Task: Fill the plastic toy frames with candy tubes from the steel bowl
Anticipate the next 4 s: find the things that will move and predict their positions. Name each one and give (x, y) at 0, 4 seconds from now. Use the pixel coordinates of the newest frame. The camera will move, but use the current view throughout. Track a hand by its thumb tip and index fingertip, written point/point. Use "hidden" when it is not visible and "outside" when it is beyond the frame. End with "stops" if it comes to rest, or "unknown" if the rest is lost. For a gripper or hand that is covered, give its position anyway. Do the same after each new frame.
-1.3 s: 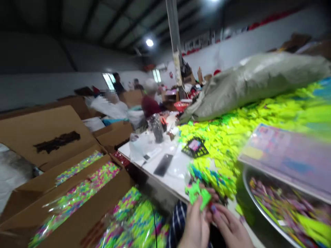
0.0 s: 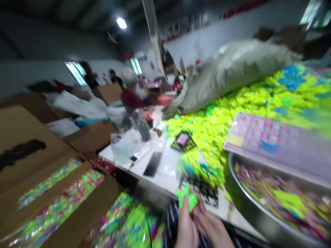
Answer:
green plastic toy frame: (187, 198) (198, 207)
pink candy tubes: (196, 213) (225, 217)
left hand: (190, 190)/(193, 189) (205, 212)/(203, 215)
right hand: (195, 203)/(191, 203) (210, 210)/(213, 221)

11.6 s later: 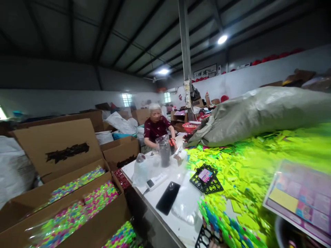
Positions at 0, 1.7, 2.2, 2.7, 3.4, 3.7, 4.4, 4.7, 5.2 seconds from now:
yellow plastic toy frame: hidden hidden outside outside outside outside (222, 240) (221, 238) hidden
black perforated rack holding toys: (209, 238) (209, 238) (209, 238) (209, 238) outside outside outside outside outside

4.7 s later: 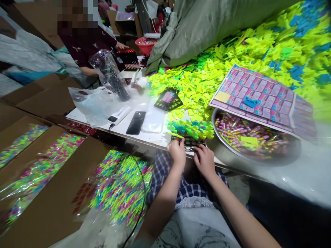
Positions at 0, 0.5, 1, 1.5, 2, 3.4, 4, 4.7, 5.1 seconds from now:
yellow plastic toy frame: hidden hidden hidden hidden hidden (190, 159) (188, 154) (195, 165) (191, 161)
black perforated rack holding toys: (188, 143) (189, 143) (187, 138) (186, 137) (187, 136) (188, 141) stops
pink candy tubes: hidden hidden hidden hidden hidden hidden (219, 152) (207, 161) (208, 160)
left hand: (183, 139)/(182, 140) (184, 142)/(184, 142) (182, 142)/(183, 142) (181, 141)/(182, 142) (183, 139)/(182, 142) (193, 159)/(191, 156) (194, 157)/(190, 154) (201, 169)/(204, 165) (195, 163)/(191, 161)
right hand: (196, 154)/(194, 149) (196, 150)/(195, 146) (193, 142)/(192, 147) (193, 142)/(190, 147) (193, 145)/(192, 144) (230, 140)/(227, 136) (215, 154)/(218, 151) (203, 160)/(207, 161) (205, 158)/(209, 159)

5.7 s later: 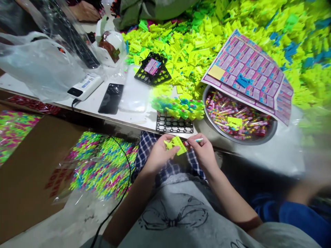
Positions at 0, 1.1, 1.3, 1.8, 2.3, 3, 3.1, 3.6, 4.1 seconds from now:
yellow plastic toy frame: (176, 145) (181, 159) (182, 158) (190, 160) (183, 158) (175, 157) (174, 154) (161, 141) (151, 133)
pink candy tubes: (194, 141) (195, 152) (196, 152) (205, 154) (197, 152) (189, 148) (188, 145) (173, 145) (166, 139)
left hand: (182, 147)/(175, 140) (185, 159)/(180, 153) (186, 158)/(181, 152) (194, 160)/(189, 156) (187, 157)/(181, 153) (180, 156)/(178, 159) (178, 155)/(175, 157) (152, 147)/(154, 142) (162, 140)/(163, 137)
right hand: (189, 139)/(193, 141) (191, 146)/(194, 153) (193, 146)/(195, 154) (201, 146)/(204, 155) (191, 146)/(197, 153) (185, 145)/(189, 150) (181, 143)/(186, 149) (179, 143)/(178, 145) (169, 142)/(169, 142)

